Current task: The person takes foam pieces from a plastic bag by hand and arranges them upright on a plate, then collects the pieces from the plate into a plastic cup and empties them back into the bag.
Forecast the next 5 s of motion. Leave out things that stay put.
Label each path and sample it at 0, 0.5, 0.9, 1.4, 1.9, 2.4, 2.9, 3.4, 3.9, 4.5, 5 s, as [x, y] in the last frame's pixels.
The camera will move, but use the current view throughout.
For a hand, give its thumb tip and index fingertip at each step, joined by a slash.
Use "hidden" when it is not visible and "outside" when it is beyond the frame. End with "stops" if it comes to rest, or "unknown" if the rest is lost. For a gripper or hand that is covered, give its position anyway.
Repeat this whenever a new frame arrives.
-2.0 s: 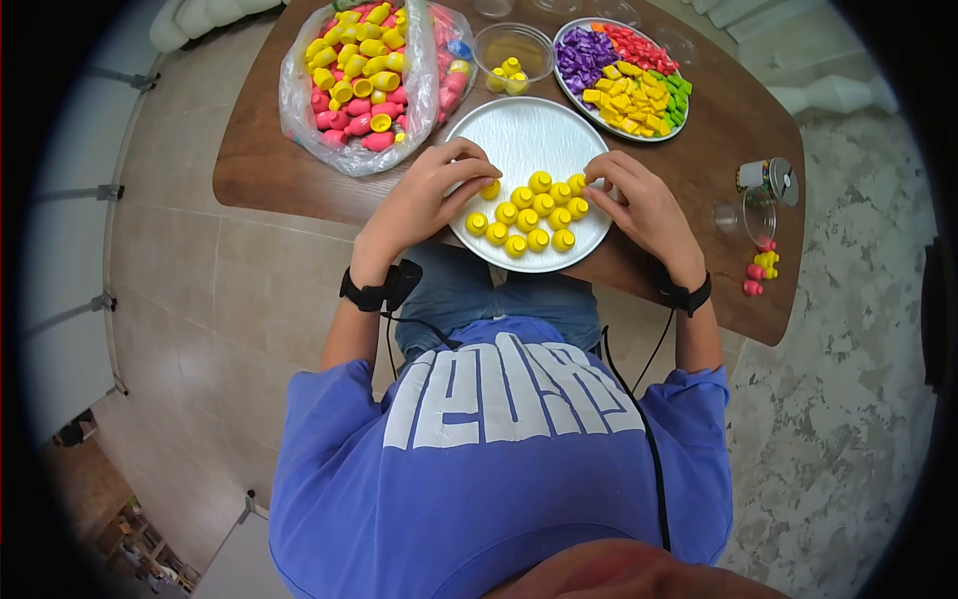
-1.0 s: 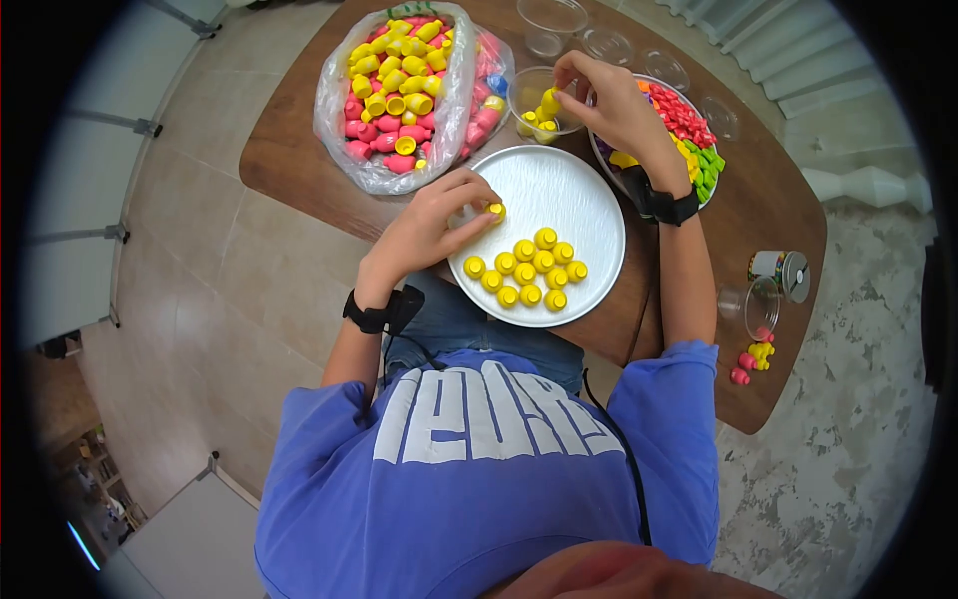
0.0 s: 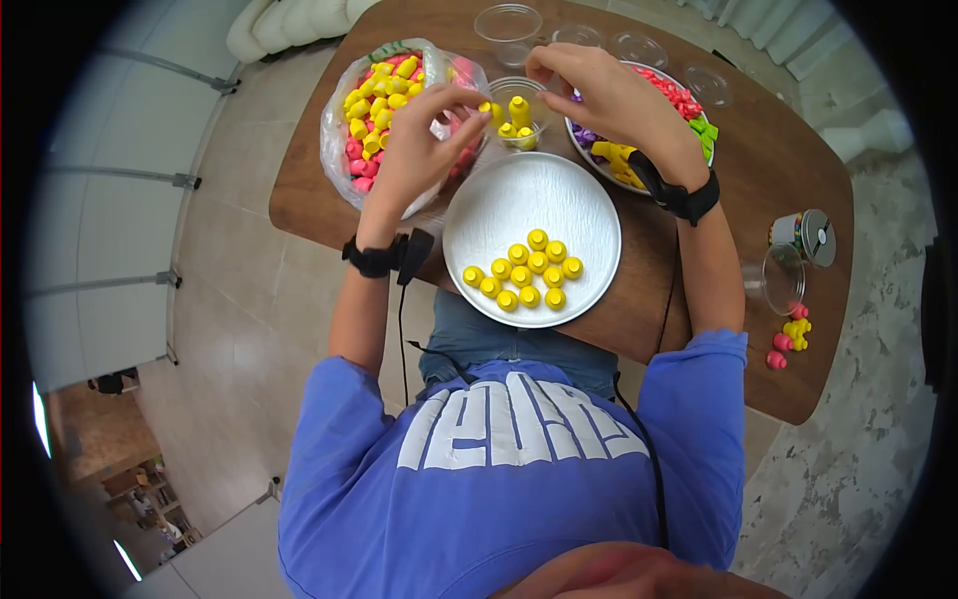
clear plastic cup: [516, 114] [516, 114] [516, 114] [516, 114] [516, 114] [516, 114] [516, 114] [516, 114] [516, 114] [514, 123] [498, 108]
yellow foam piece: [491, 114] [506, 122] [507, 124] [503, 122] [503, 122] [503, 122] [503, 122] [503, 122] [503, 122] [505, 124] [488, 106]
yellow foam piece: [537, 240] [537, 240] [537, 240] [537, 240] [534, 234] [530, 180] [523, 127] [522, 127] [522, 130] [527, 127] [511, 106]
left hand: [485, 122]/[483, 103] [500, 114]/[493, 98] [503, 118]/[495, 103] [483, 115]/[472, 98] [478, 111]/[474, 99] [478, 111]/[479, 96] [480, 115]/[476, 102] [479, 122]/[474, 106] [492, 132]/[471, 104] [528, 152]/[496, 80] [512, 134]/[481, 70]
right hand: [542, 93]/[544, 74] [558, 114]/[551, 92] [546, 143]/[533, 120] [542, 216]/[531, 200] [532, 225]/[520, 210] [527, 112]/[522, 88] [524, 119]/[518, 101] [523, 117]/[517, 102] [527, 118]/[513, 106] [536, 109]/[544, 95] [554, 95]/[564, 80]

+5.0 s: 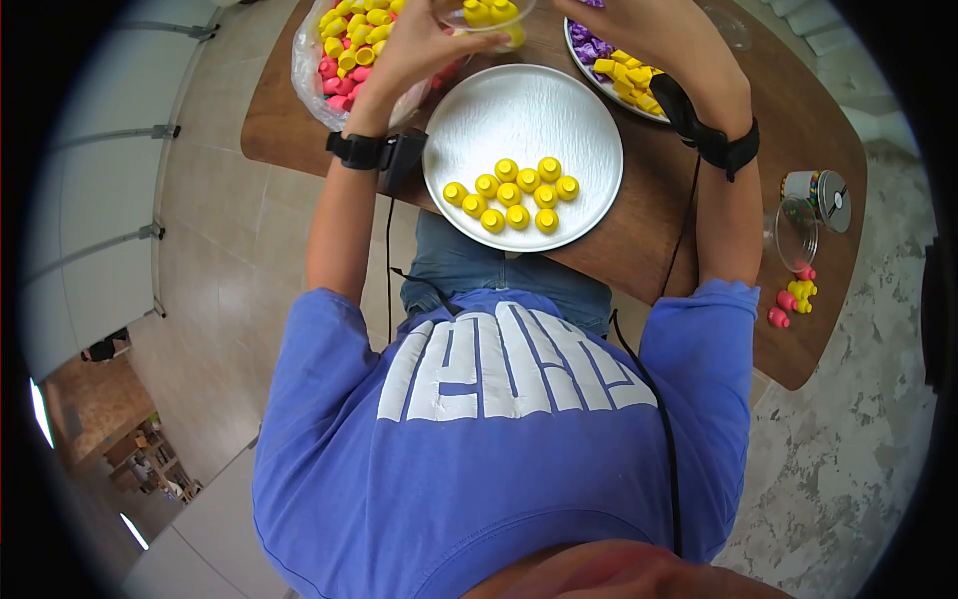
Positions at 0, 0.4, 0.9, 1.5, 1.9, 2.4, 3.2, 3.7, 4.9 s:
clear plastic cup: [488, 15] [309, 42] [309, 45] [346, 29] [371, 38] [407, 52] [504, 48] [496, 42] [541, 13]
yellow foam piece: [549, 169] [549, 169] [549, 169] [549, 169] [549, 169] [549, 169] [549, 169] [549, 169] [535, 107]
left hand: [503, 39]/outside [333, 50]/[292, 31] [325, 57]/[277, 28] [317, 50]/outside [302, 43]/outside [441, 75]/[394, 12] [523, 74]/outside [521, 50]/outside [526, 32]/outside
right hand: outside outside outside outside outside outside [605, 3]/outside [601, 6]/outside [544, 99]/[539, 87]

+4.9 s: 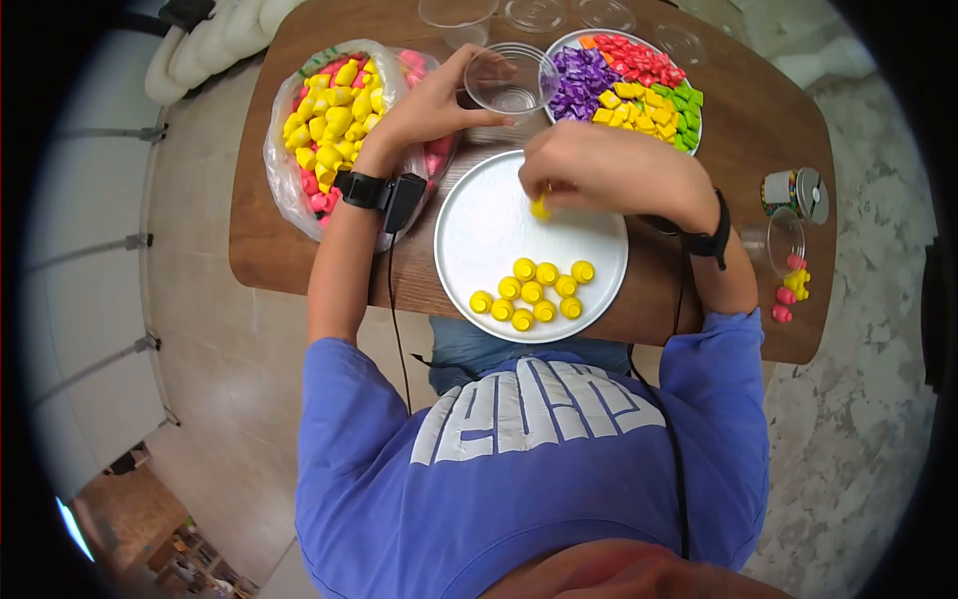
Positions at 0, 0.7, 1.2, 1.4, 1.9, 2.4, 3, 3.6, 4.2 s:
clear plastic cup: [509, 82] [499, 85] [501, 90] [501, 94] [510, 93] [508, 91] [503, 99] stops
yellow foam piece: [540, 207] [503, 100] [505, 113] [503, 113] [501, 125] [502, 126] [498, 135] [502, 128] hidden
yellow foam piece: [524, 270] [524, 270] [524, 270] [524, 270] [524, 270] [515, 240] [518, 101] [528, 111] hidden
right hand: [552, 202]/[545, 191] [510, 92]/[505, 81] [508, 107]/[492, 93] [498, 100]/[483, 86] [504, 242]/[495, 224] [524, 250]/[517, 234] [517, 88]/[511, 74] [533, 94]/[520, 80] [500, 133]/[499, 120]

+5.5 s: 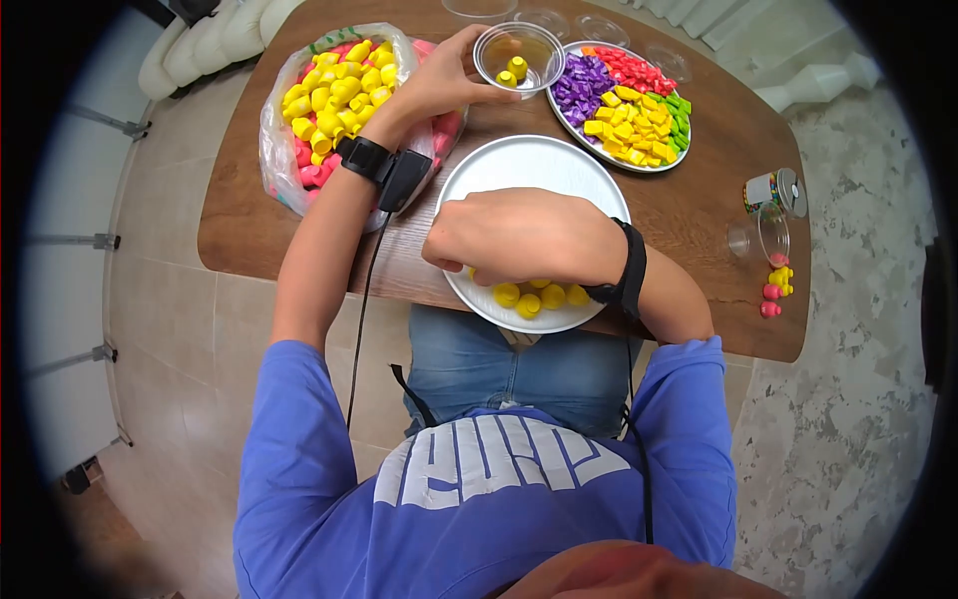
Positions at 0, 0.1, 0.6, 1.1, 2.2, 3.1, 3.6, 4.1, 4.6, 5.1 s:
clear plastic cup: [518, 61] [518, 61] [518, 77] [521, 86] [513, 78] [524, 86] [526, 78] [509, 78] [520, 83] [520, 84]
yellow foam piece: [476, 274] [476, 270] [529, 72] [537, 109] [528, 101] hidden hidden hidden hidden hidden
yellow foam piece: [515, 270] [515, 270] [515, 270] [515, 270] [515, 270] [509, 270] [501, 224] [506, 125] [525, 76] [524, 80]
left hand: [517, 97]/[508, 38] [518, 98]/[510, 39] [520, 110]/[522, 56] [518, 118]/[526, 64] [518, 111]/[510, 55] [518, 110]/[510, 57] [519, 110]/[514, 59] [515, 108]/[519, 58] stops
right hand: [475, 265]/[460, 250] [465, 255]/[463, 247] [546, 69]/[539, 47] [538, 92]/[520, 67] [534, 79]/[527, 63] [506, 252]/[486, 239] [489, 202]/[478, 195] [516, 120]/[504, 91] [532, 60]/[529, 44] [536, 66]/[530, 50]

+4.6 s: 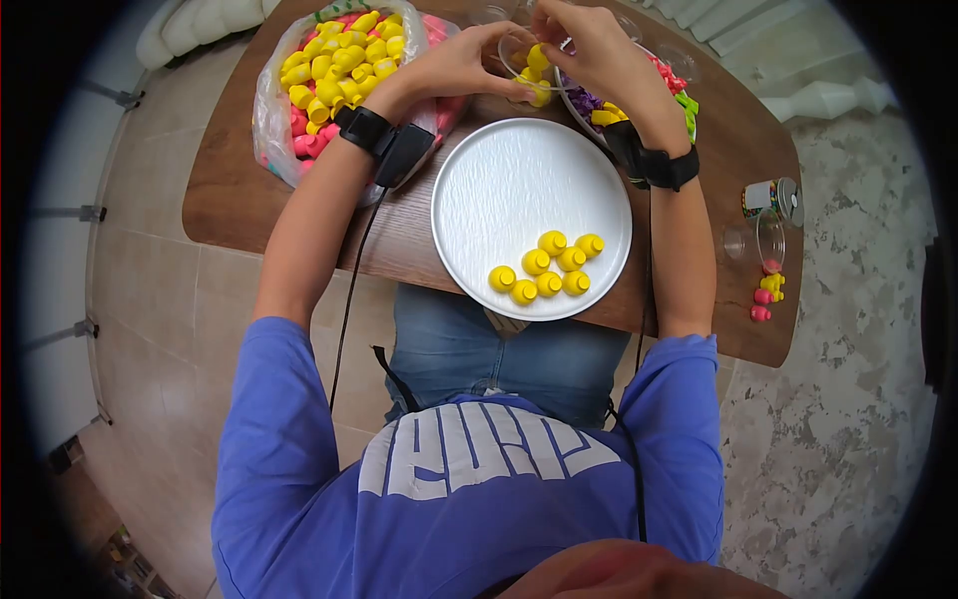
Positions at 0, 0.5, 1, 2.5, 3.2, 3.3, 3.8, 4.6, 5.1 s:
yellow foam piece: [501, 279] [501, 279] [501, 279] [539, 57] [527, 67] [526, 67] [527, 66] hidden hidden
yellow foam piece: [552, 243] [552, 243] [552, 243] [552, 243] [552, 243] [552, 243] [552, 243] [552, 243] [534, 179]
right hand: [550, 42]/[549, 26] [552, 49]/[548, 33] [499, 223]/[476, 186] [566, 49]/[561, 29] [533, 67]/[517, 44] [536, 67]/[517, 44] [541, 54]/[538, 39] [570, 235]/[553, 200] [550, 176]/[544, 160]

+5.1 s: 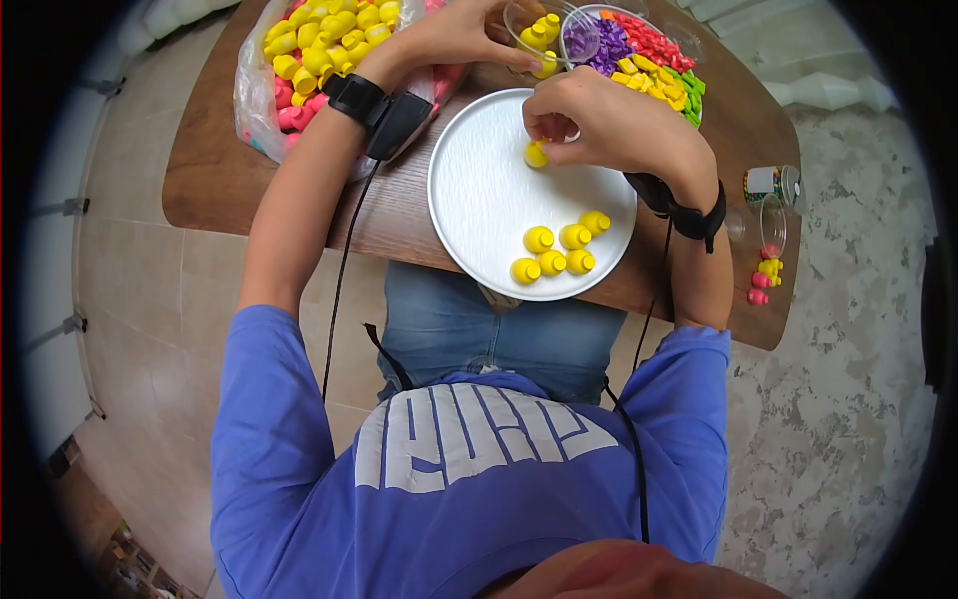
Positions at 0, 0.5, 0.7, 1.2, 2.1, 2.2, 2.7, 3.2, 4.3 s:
clear plastic cup: [548, 36] [544, 36] [544, 35] [542, 36] [550, 44] [549, 48] [551, 44] [553, 33] [269, 32]
yellow foam piece: [537, 153] [566, 42] [562, 47] [558, 47] [559, 45] [559, 47] [560, 47] [561, 44] hidden
left hand: [541, 66]/[542, 11] [537, 64]/[543, 10] [536, 64]/[542, 10] [536, 66]/[542, 15] [539, 67]/[541, 11] [539, 68]/[543, 13] [540, 69]/[547, 15] [538, 63]/[544, 9] [264, 61]/[251, 4]
right hand: [556, 151]/[551, 133] [584, 39]/[592, 21] [574, 43]/[571, 26] [566, 43]/[567, 29] [639, 19]/[642, 8] [654, 20]/[657, 8] [688, 30]/[697, 24] [725, 41]/[735, 34] [683, 71]/[696, 69]

